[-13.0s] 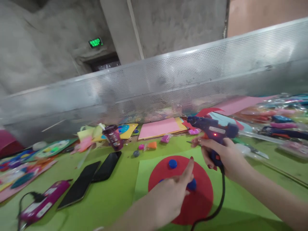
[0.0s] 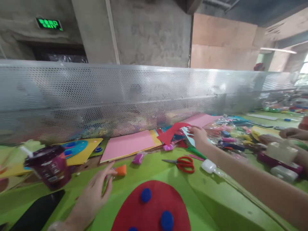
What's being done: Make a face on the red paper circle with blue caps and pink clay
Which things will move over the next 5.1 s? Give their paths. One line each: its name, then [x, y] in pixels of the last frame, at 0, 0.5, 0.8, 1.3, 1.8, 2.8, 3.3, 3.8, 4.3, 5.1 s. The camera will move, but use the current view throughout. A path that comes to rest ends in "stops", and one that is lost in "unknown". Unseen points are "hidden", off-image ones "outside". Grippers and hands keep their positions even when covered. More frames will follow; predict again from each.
pink clay in clear plastic bag: hidden hidden hidden [137, 168] [140, 179] [129, 186] [132, 190] [127, 201] [132, 202] [130, 205]

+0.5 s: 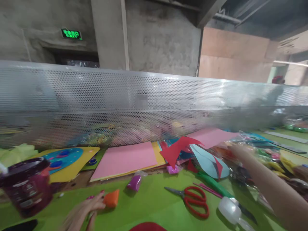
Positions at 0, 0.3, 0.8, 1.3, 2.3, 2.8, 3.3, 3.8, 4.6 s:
pink clay in clear plastic bag: hidden hidden [129, 218] outside outside outside outside outside outside

